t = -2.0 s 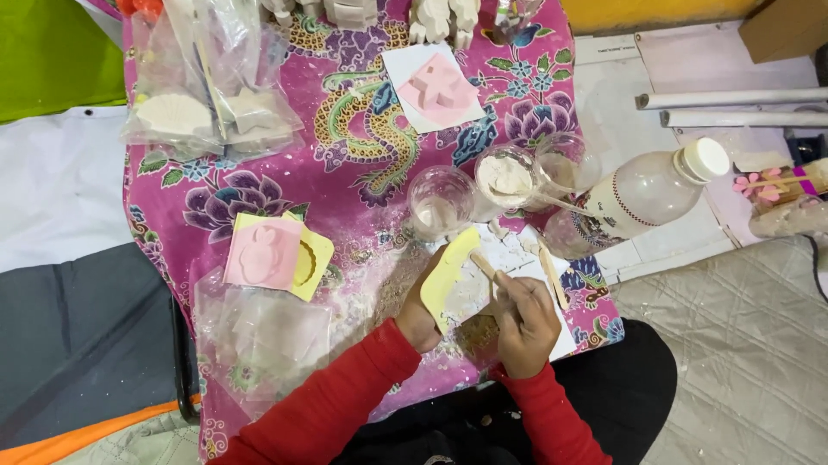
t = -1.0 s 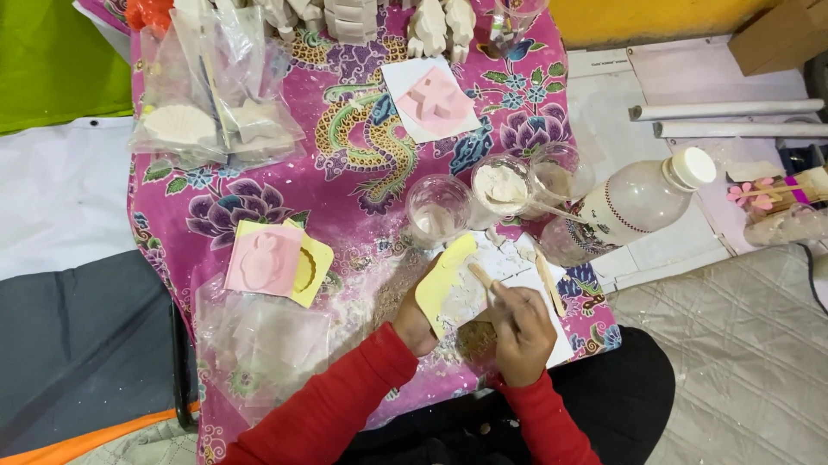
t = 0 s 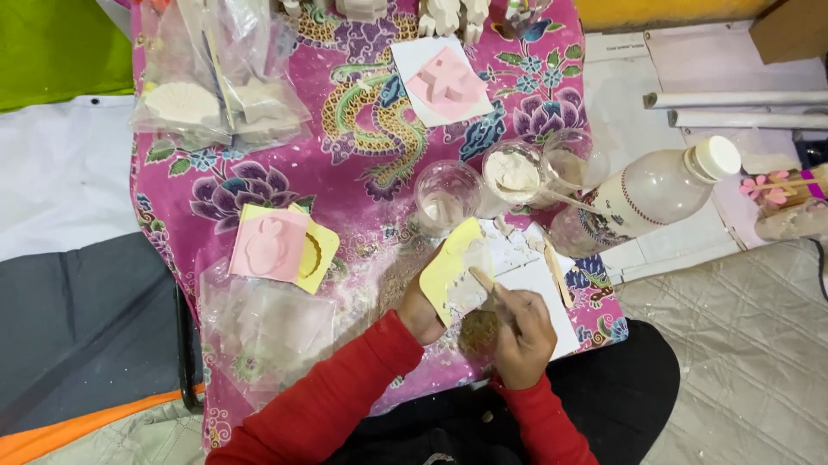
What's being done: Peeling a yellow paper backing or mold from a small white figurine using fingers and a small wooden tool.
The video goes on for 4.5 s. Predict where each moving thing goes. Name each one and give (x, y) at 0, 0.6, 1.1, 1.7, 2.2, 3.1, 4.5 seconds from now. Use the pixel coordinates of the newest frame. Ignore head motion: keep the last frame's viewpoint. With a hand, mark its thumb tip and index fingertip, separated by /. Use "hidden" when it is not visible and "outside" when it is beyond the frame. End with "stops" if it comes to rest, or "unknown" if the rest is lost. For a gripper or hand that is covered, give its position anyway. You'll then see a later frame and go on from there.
yellow silicone mold with white plaster cast: (454, 270) (455, 269) (455, 268) (456, 270) (465, 253) hidden hidden
small flat wooden stick: (485, 282) (482, 290) (469, 297) (468, 289) (474, 277) (526, 268) (471, 314)
right hand: (499, 309)/(493, 294) (499, 315)/(495, 297) (492, 320)/(487, 303) (497, 298)/(480, 288) (508, 269)/(487, 268) (551, 275)/(535, 269) (484, 333)/(483, 314)

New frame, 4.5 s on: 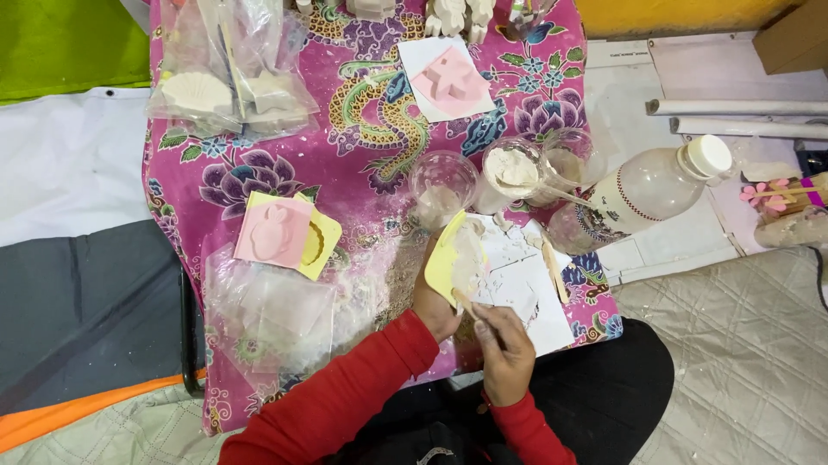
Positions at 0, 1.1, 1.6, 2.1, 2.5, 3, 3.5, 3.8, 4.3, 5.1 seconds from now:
small flat wooden stick: (467, 304) (481, 255) (473, 272) (474, 268) (474, 268) (462, 281) stops
right hand: (479, 322)/(479, 304) (502, 273)/(494, 260) (494, 287)/(487, 272) (490, 288)/(487, 271) (485, 294)/(485, 276) (476, 304)/(475, 286) (482, 299)/(479, 282) (477, 299)/(474, 283) stops

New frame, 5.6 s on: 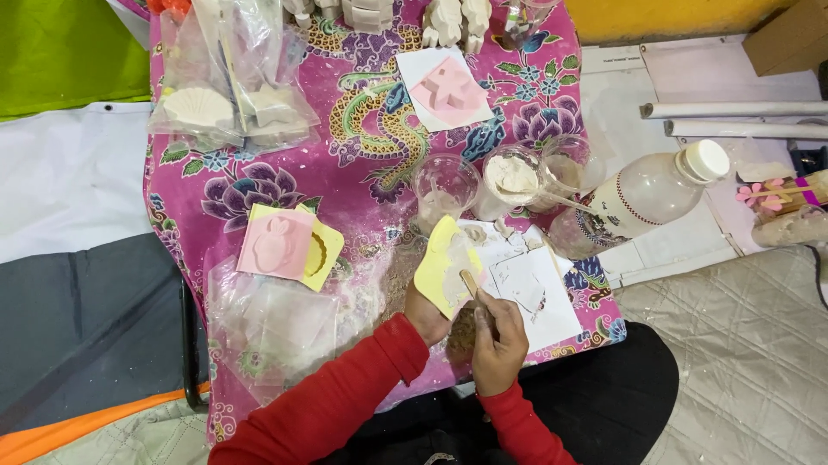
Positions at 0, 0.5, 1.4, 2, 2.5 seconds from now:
small flat wooden stick: (471, 285) (458, 293) (488, 265) (488, 265) (482, 275)
right hand: (479, 311)/(482, 291) (472, 315)/(473, 295) (513, 276)/(501, 266) (509, 281)/(500, 267) (508, 291)/(497, 277)

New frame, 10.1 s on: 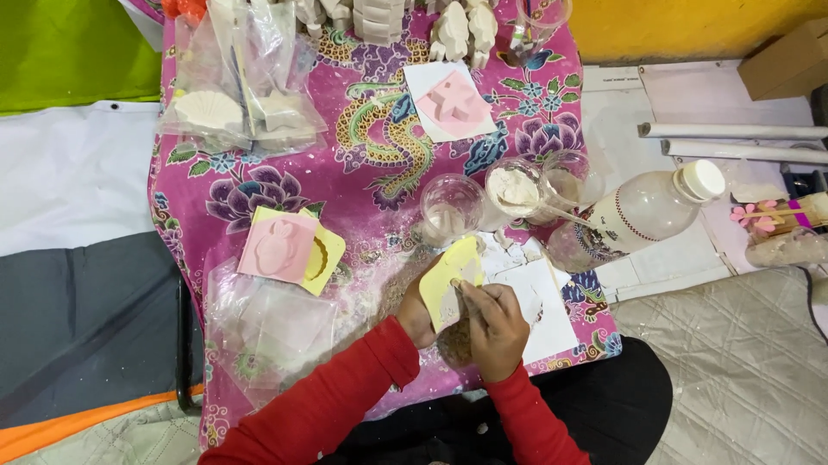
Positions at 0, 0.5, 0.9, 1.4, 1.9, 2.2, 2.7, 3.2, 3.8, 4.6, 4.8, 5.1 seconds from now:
small flat wooden stick: (459, 287) (458, 287) (453, 298) (452, 301) (450, 306) (453, 303) (467, 295) (458, 299) (453, 297) (475, 285) stops
left hand: (447, 257)/(469, 249) (446, 256)/(467, 249) (447, 256)/(468, 249) (447, 257)/(468, 250) (445, 259)/(467, 251) (445, 260)/(467, 252) (448, 263)/(470, 256) (448, 264)/(470, 258) (453, 266)/(475, 260) (456, 267)/(471, 267) unknown
right hand: (472, 291)/(465, 283) (464, 297)/(459, 287) (468, 302)/(456, 297) (468, 303)/(453, 300) (464, 315)/(459, 298) (466, 314)/(464, 297) (478, 313)/(474, 295) (469, 310)/(468, 292) (470, 300)/(462, 287) (485, 294)/(480, 281) (486, 294)/(477, 283) (480, 292)/(472, 283)

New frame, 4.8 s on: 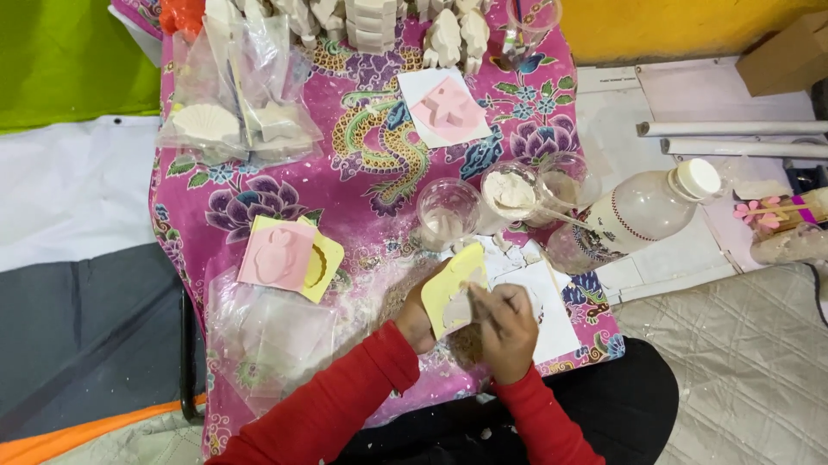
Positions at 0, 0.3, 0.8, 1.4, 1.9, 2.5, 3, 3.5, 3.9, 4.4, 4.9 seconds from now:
small flat wooden stick: (468, 288) (468, 284) (450, 307) (467, 297) (460, 303) (466, 311) (471, 309) (474, 298) (468, 293) (475, 275) (464, 296)
right hand: (485, 297)/(476, 286) (479, 295)/(471, 285) (475, 305)/(455, 307) (479, 309)/(470, 297) (474, 318)/(472, 300) (476, 322)/(477, 306) (485, 325)/(479, 308) (492, 309)/(485, 295) (495, 298)/(477, 288) (501, 286)/(483, 275) (483, 308)/(473, 292)

